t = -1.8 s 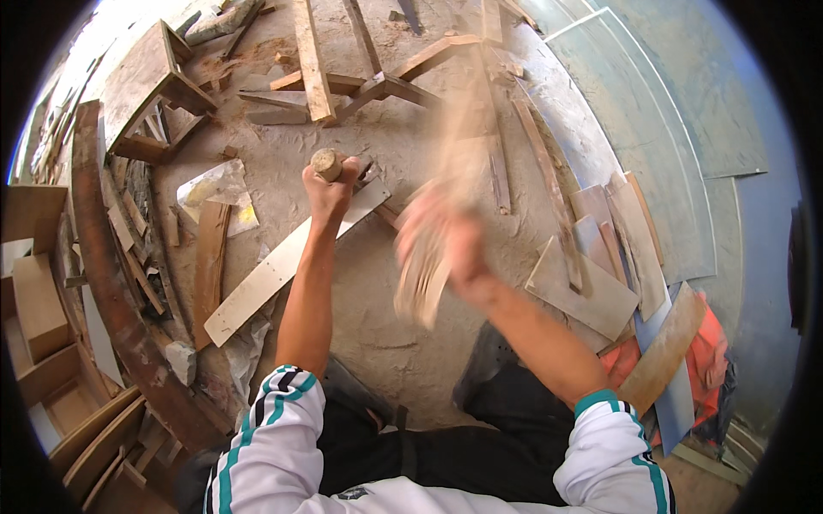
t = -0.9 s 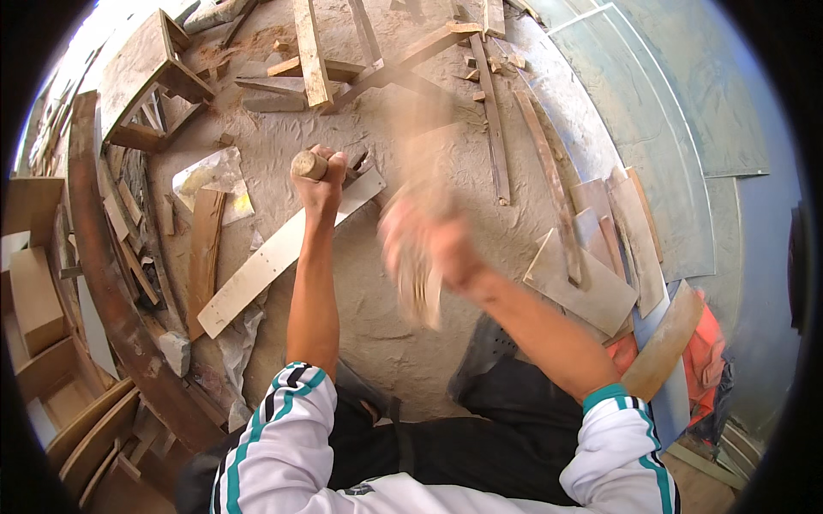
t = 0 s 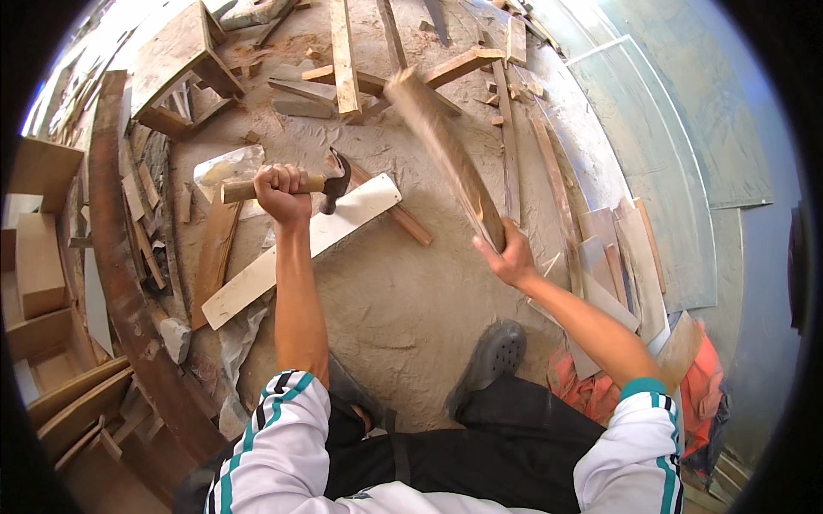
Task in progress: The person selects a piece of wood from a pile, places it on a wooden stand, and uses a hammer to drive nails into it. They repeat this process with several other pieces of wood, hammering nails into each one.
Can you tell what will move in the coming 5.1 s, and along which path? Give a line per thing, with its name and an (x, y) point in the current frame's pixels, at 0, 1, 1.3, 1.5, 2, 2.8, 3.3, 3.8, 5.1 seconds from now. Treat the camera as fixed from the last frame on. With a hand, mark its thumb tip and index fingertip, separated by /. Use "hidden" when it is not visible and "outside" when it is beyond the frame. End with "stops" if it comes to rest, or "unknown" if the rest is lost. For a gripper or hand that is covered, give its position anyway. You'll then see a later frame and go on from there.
claw hammer with wooden handle: (293, 186) (362, 180) (320, 161) (307, 169) (380, 129) (350, 172) (234, 240) (245, 310) (296, 290)
long brown wooden plank: (453, 164) (474, 217) stops
white board with nails: (298, 247) (298, 247) (298, 247) (298, 247) (298, 247) (298, 247) (298, 247) (290, 255) (309, 214)
left hand: (269, 167)/(272, 186) (335, 122)/(335, 152) (323, 111)/(327, 139) (300, 129)/(303, 156) (338, 111)/(341, 140) (309, 149)/(317, 175) (187, 226)/(201, 250) (233, 264)/(240, 282) (333, 233)/(334, 255)
right hand: (477, 241)/(491, 223) (467, 170)/(459, 161) (471, 101)/(456, 94) (491, 24)/(490, 27) (512, 62)/(509, 62) (493, 51)/(492, 57) (417, 179)/(421, 169) (359, 233)/(322, 213) (415, 239)/(405, 209)

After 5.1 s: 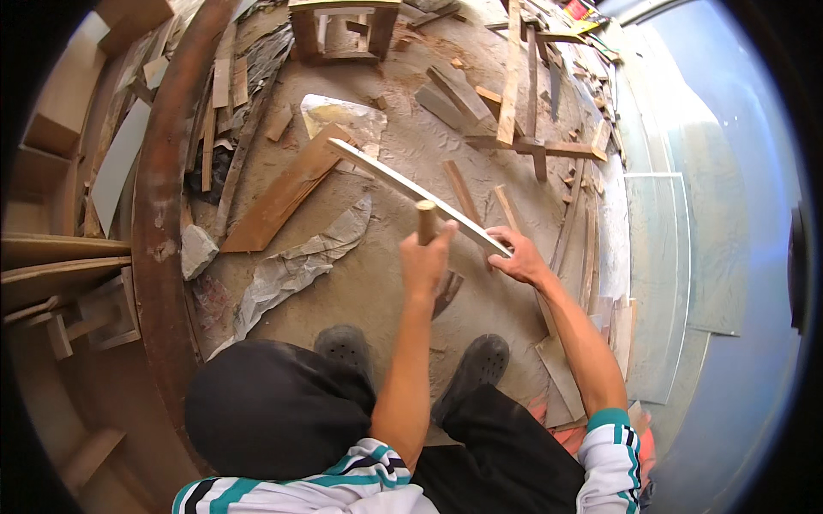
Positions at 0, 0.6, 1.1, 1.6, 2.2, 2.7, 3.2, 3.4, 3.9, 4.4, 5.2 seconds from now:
claw hammer with wooden handle: (433, 257) (412, 260) (385, 244) (344, 205) (339, 205) (353, 207) (353, 207) (353, 207) (353, 207) (353, 207) (373, 211)
long brown wooden plank: (530, 263) (530, 263) (530, 263) (530, 263) (530, 263) (530, 263) (530, 263) (530, 263) (524, 249) (547, 271) (571, 276)
white board with nails: (422, 195) (451, 229) (433, 253) (439, 244) (461, 198) (442, 200) (474, 208) (502, 203) (418, 239) (408, 244) (402, 248)
left hand: (453, 223)/(442, 242) (404, 219)/(402, 230) (373, 203)/(371, 219) (340, 180)/(335, 190) (342, 190)/(327, 197) (448, 185)/(394, 187) (515, 174)/(468, 135) (516, 210)/(505, 147) (456, 247)/(472, 195) (449, 246)/(457, 201) (463, 232)/(456, 205)
right hand: (493, 258)/(490, 230) (474, 271)/(469, 263) (445, 296)/(434, 287) (450, 285)/(431, 275) (499, 252)/(498, 233) (465, 281)/(469, 267) (462, 305)/(462, 280) (486, 282)/(488, 265) (517, 269)/(532, 249) (519, 249)/(538, 226) (383, 223)/(382, 216)

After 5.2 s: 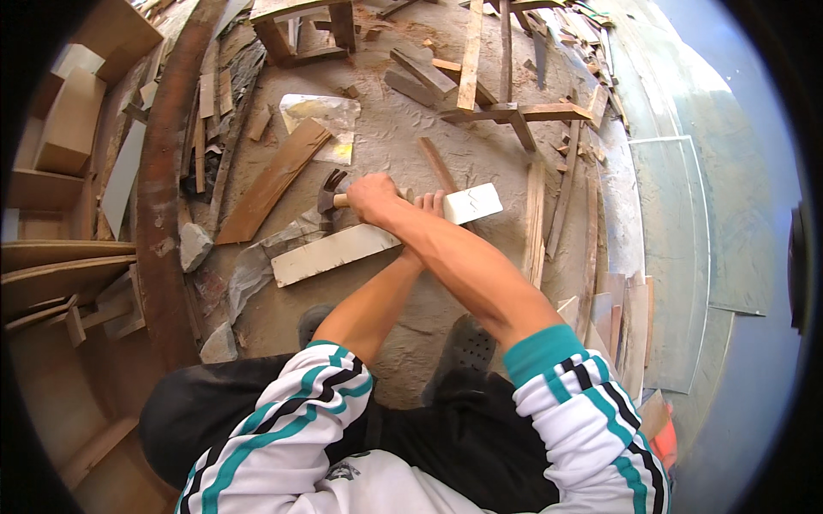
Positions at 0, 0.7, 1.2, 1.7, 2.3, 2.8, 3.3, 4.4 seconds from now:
claw hammer with wooden handle: (354, 199) (536, 209) (509, 223) (512, 225) (513, 226) (498, 222) (503, 213) (509, 216)
white board with nails: (383, 234) (394, 220) (391, 222) (388, 225) (392, 226) stops
left hand: (448, 215)/(438, 188) (443, 220)/(445, 182) (450, 217)/(436, 192) (454, 226)/(435, 189) (459, 221)/(441, 187) (467, 223)/(439, 189) stops
right hand: (362, 210)/(362, 204) (527, 214)/(533, 215) (499, 229)/(504, 235) (499, 230)/(507, 236) (501, 230)/(508, 237) (491, 224)/(501, 222) (495, 216)/(502, 208) (500, 215)/(503, 212)

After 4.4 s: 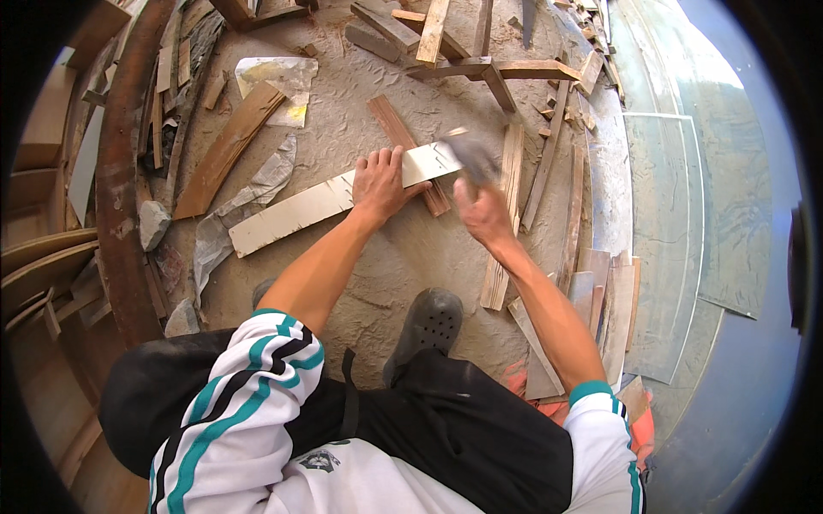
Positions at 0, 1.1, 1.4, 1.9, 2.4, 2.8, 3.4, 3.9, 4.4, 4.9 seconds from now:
claw hammer with wooden handle: (473, 180) (477, 170) (460, 189) (465, 189) (468, 181) (463, 181) (479, 165) (462, 173) (478, 162) (479, 168)
right hand: (461, 179)/(467, 175) (465, 182)/(473, 177) (458, 200)/(463, 191) (460, 199)/(464, 193) (465, 193)/(469, 191) (463, 189)/(466, 186) (469, 177)/(475, 179) (456, 176)/(461, 177) (468, 162)/(476, 175) (464, 169)/(473, 189)

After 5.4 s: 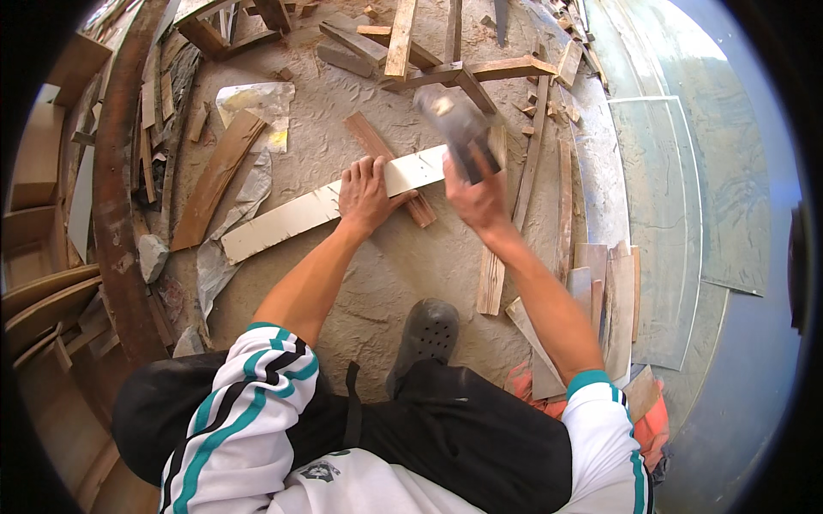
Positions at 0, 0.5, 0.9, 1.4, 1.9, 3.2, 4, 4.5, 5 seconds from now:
claw hammer with wooden handle: (467, 152) (478, 144) (479, 136) (481, 142) (475, 164) (449, 185) (457, 187) (444, 194) (458, 191)
white board with nails: (334, 199) (335, 198) (334, 197) (333, 198) (331, 203) (328, 220) (332, 216) (331, 215) (330, 210)
right hand: (448, 162)/(453, 166) (450, 154)/(454, 155) (452, 146)/(458, 146) (452, 159)/(457, 164) (457, 177)/(463, 192) (442, 192)/(448, 195) (445, 191)/(448, 183) (441, 201)/(448, 203) (448, 203)/(455, 206)

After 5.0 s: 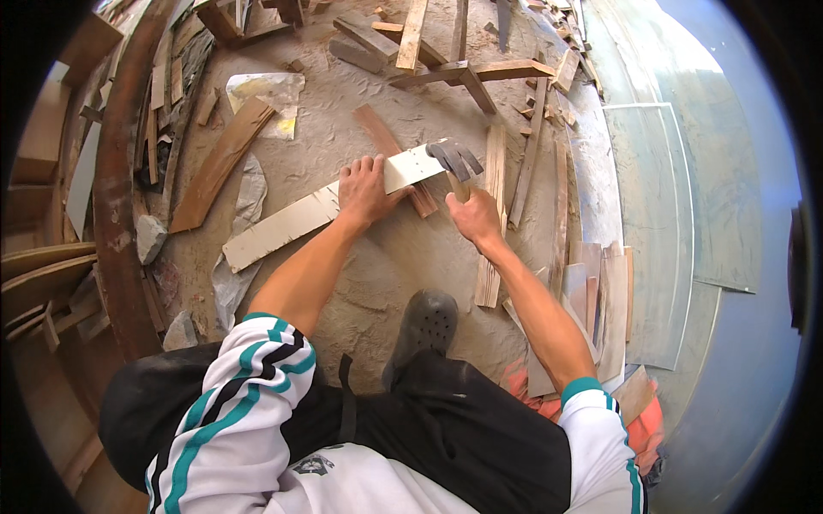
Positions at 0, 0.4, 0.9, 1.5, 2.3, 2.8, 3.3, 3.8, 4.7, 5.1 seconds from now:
claw hammer with wooden handle: (460, 185) (495, 188) (487, 204) (500, 203) (514, 224) (469, 228) (466, 194) (501, 216) (508, 229) (499, 216)
white board with nails: (334, 199) (326, 170) (358, 166) (368, 149) (374, 172) (374, 210) (372, 210) (366, 191) (341, 189) (346, 199)
left hand: (411, 190)/(381, 158) (397, 153)/(370, 160) (393, 123)/(379, 155) (409, 70)/(392, 95) (324, 92)/(340, 103) (329, 146)/(334, 163) (324, 144)/(324, 150) (405, 102)/(393, 107) (388, 190)/(366, 156) (394, 199)/(376, 163)
right hand: (451, 195)/(456, 200) (478, 196)/(481, 209) (465, 206)/(476, 228) (477, 199)/(486, 219) (495, 226)/(505, 237) (470, 247)/(476, 249) (464, 212)/(474, 208) (495, 227)/(499, 230) (507, 234)/(498, 234) (509, 186)/(488, 226)

